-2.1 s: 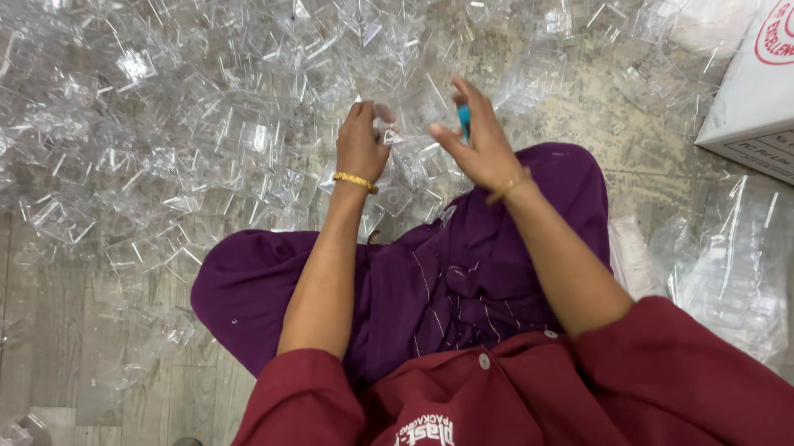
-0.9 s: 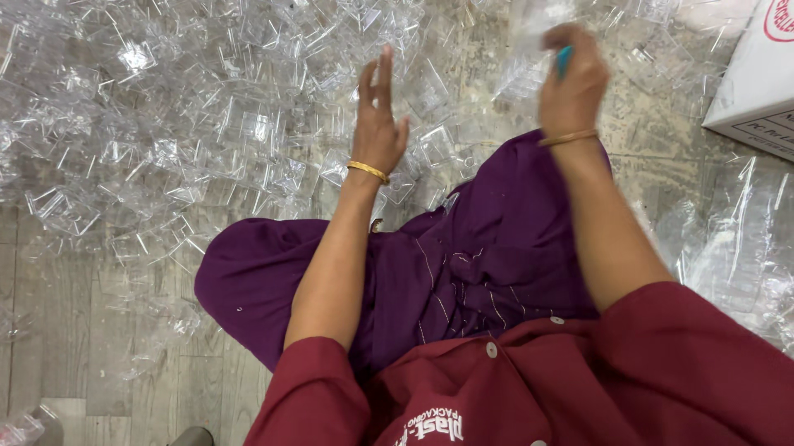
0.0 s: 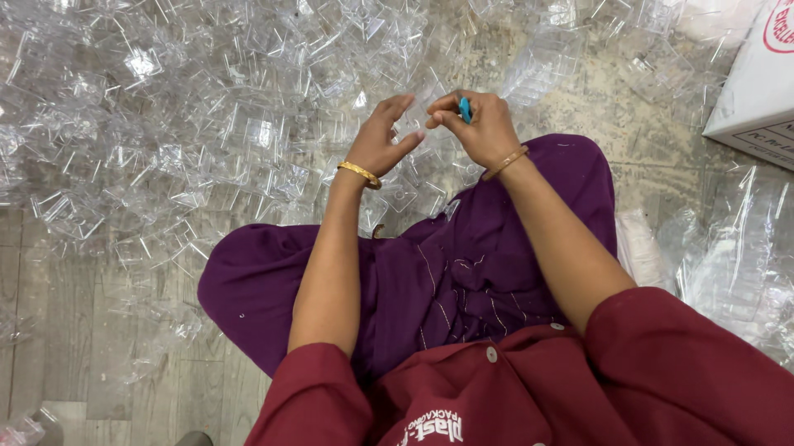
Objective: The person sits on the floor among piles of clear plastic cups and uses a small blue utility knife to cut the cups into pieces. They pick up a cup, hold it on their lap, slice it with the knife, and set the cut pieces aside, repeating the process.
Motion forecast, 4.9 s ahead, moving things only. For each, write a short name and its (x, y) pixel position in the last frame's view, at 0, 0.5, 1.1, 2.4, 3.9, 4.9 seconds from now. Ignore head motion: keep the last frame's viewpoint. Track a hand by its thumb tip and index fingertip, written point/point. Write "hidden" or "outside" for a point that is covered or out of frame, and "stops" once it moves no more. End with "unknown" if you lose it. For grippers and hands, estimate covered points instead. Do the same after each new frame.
blue utility knife: (466, 113) (454, 126) (464, 123) (471, 109) (476, 128) (479, 113)
clear plastic cup: (416, 116) (403, 112) (403, 113) (414, 110) (426, 114) (432, 126)
left hand: (414, 136)/(406, 99) (400, 124)/(397, 107) (394, 99)/(378, 71) (405, 131)/(410, 123) (404, 148)/(423, 121) (408, 149)/(407, 96)
right hand: (438, 117)/(436, 113) (435, 120)/(423, 96) (449, 117)/(443, 98) (432, 142)/(478, 124) (435, 165)/(478, 140) (453, 111)/(466, 110)

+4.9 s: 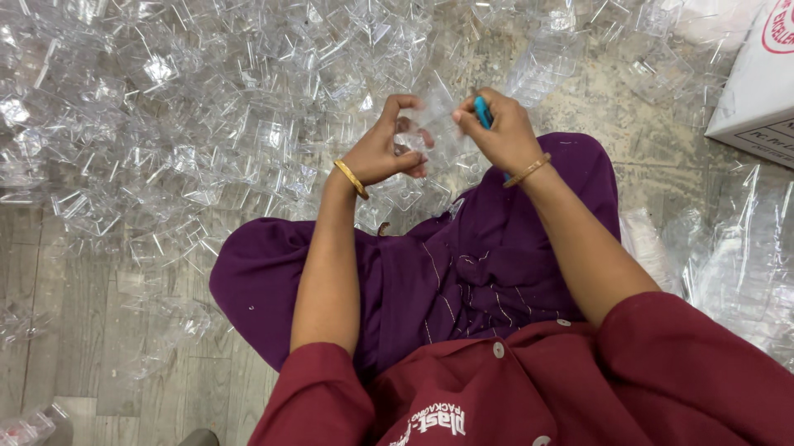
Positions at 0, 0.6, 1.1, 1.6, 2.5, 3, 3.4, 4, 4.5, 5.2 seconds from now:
blue utility knife: (483, 114) (466, 171) (444, 140) (423, 155) (471, 135) (468, 118) (485, 135) (471, 115) (599, 40) (478, 124)
clear plastic cup: (437, 128) (427, 119) (389, 111) (385, 117) (429, 114) (428, 112) (433, 99) (425, 98) (572, 30) hidden
left hand: (413, 150)/(412, 99) (390, 108)/(400, 82) (342, 96)/(368, 91) (338, 100)/(366, 92) (403, 105)/(399, 100) (399, 96)/(397, 76) (423, 126)/(410, 73) (397, 104)/(394, 108) (337, 87)/(343, 85) (336, 92)/(331, 96)
right hand: (457, 112)/(470, 112) (444, 138)/(439, 142) (405, 161)/(442, 148) (398, 146)/(425, 155) (430, 146)/(433, 83) (431, 145)/(435, 77) (453, 119)/(459, 63) (431, 146)/(432, 67) (573, 78)/(579, 12) (459, 143)/(484, 104)

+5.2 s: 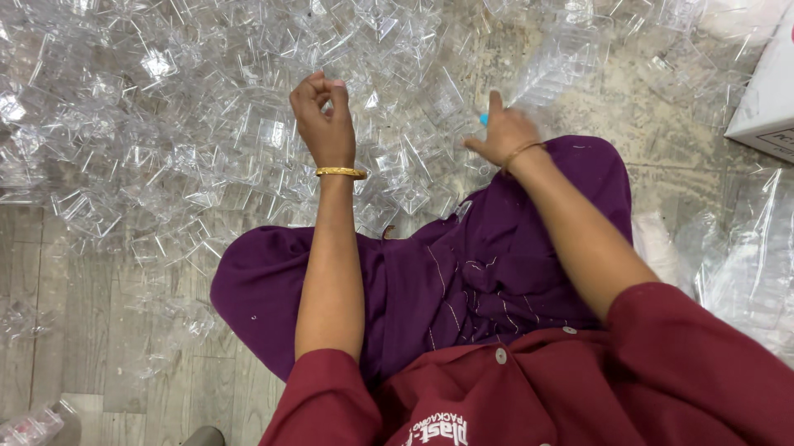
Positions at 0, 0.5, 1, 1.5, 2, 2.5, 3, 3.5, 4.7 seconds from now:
blue utility knife: (486, 120) (469, 131) (460, 134) (436, 134) (458, 145) (462, 137) (661, 34) (631, 29) (452, 54)
clear plastic cup: hidden (421, 101) (417, 99) (395, 105) (401, 95) (421, 107) (630, 13) outside hidden
left hand: (340, 87)/(335, 91) (418, 105)/(406, 84) (415, 98)/(400, 74) (376, 94)/(376, 96) (359, 82)/(366, 63) (393, 99)/(388, 76) (376, 86)/(377, 66) (375, 86)/(382, 73) (358, 92)/(363, 80)
right hand: (467, 139)/(494, 99) (433, 114)/(433, 83) (424, 111)/(442, 73) (393, 145)/(422, 89) (422, 131)/(434, 83) (413, 148)/(440, 85) (627, 57)/outside (630, 53)/outside (436, 60)/(439, 28)

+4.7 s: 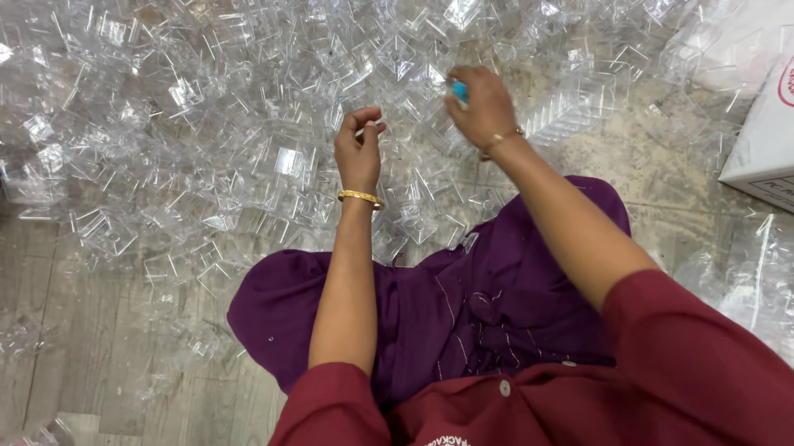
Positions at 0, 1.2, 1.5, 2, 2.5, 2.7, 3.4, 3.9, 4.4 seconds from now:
blue utility knife: (462, 93) (474, 155) (478, 142) (480, 149) (450, 151) (442, 158) (446, 160) (642, 95) (506, 144)
clear plastic cup: (434, 84) (419, 130) (422, 134) (421, 126) (399, 138) (400, 145) (415, 140) (614, 76) hidden
left hand: (371, 124)/(376, 113) (393, 117)/(407, 112) (391, 116)/(414, 112) (386, 134)/(402, 80) (356, 107)/(395, 112) (365, 109)/(399, 117) (388, 113)/(400, 119) (383, 116)/(385, 102) (374, 114)/(379, 106)
right hand: (446, 98)/(450, 69) (437, 137)/(437, 113) (441, 112)/(443, 101) (448, 120)/(444, 128) (442, 151)/(436, 142) (412, 178)/(447, 168) (438, 167)/(436, 130) (625, 94)/(612, 83) (503, 156)/(510, 118)

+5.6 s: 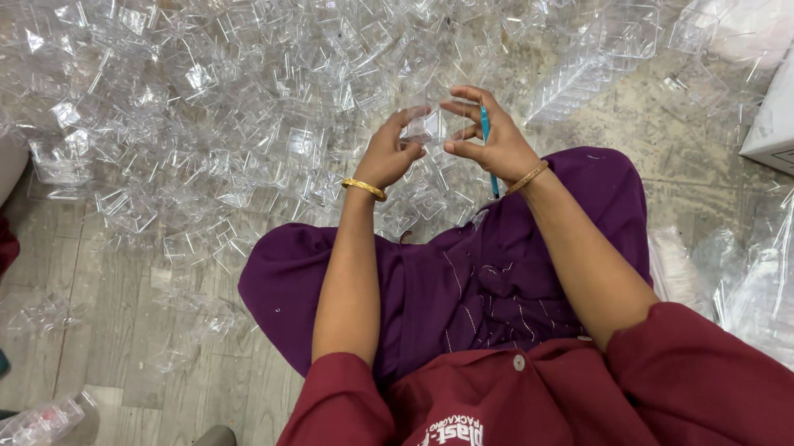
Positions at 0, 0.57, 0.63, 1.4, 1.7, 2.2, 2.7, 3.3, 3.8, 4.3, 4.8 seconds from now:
blue utility knife: (489, 146) (492, 152) (492, 154) (494, 133) (455, 153) (450, 126) (445, 134) (495, 103) (486, 115) (486, 110) (476, 124)
clear plastic cup: (433, 126) (436, 110) (435, 113) (435, 85) (421, 83) (428, 90) (425, 86) (441, 89) (443, 93) (449, 106) (433, 110)
left hand: (422, 144)/(425, 108) (417, 112)/(406, 83) (416, 113)/(408, 87) (394, 98)/(400, 82) (397, 104)/(398, 86) (411, 108)/(409, 88) (404, 106)/(403, 86) (409, 105)/(416, 101) (406, 108)/(421, 113) (419, 121)/(426, 111) (407, 129)/(410, 112)
right hand: (447, 148)/(456, 91) (451, 127)/(466, 112) (451, 128)/(467, 113) (463, 107)/(469, 95) (444, 131)/(441, 143) (423, 127)/(458, 146) (422, 128)/(447, 150) (450, 113)/(477, 92) (452, 125)/(462, 77) (453, 123)/(459, 78) (439, 140)/(459, 81)

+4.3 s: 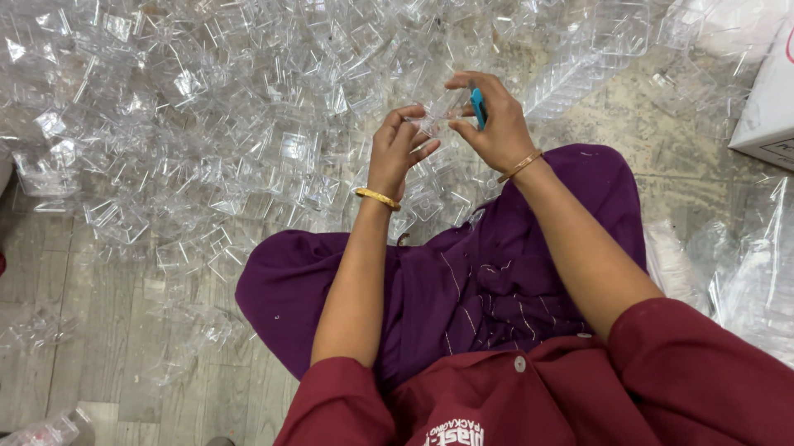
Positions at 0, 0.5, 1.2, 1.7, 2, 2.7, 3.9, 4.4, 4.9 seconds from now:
blue utility knife: (479, 110) (469, 124) (495, 94) (619, 32) (708, 62) (581, 127) (599, 105) (596, 96) (521, 108)
clear plastic cup: (442, 107) (426, 111) (461, 89) (605, 20) hidden hidden hidden hidden hidden
stack of nested clear plastic cups: (583, 66) (583, 66) (583, 66) (583, 66) (583, 66) (581, 65) (606, 34) (603, 43) (603, 43)
left hand: (412, 122)/(419, 112) (401, 131)/(403, 114) (417, 109)/(416, 89) (394, 110)/(406, 98) (388, 112)/(399, 99) (391, 129)/(402, 120) (405, 134)/(412, 125) stops
right hand: (447, 124)/(452, 78) (433, 141)/(451, 82) (471, 123)/(496, 55) (614, 66)/outside (670, 60)/(689, 28) (534, 125)/(550, 120) (556, 86)/(605, 52) (569, 119)/(591, 127) (511, 115)/(518, 109)

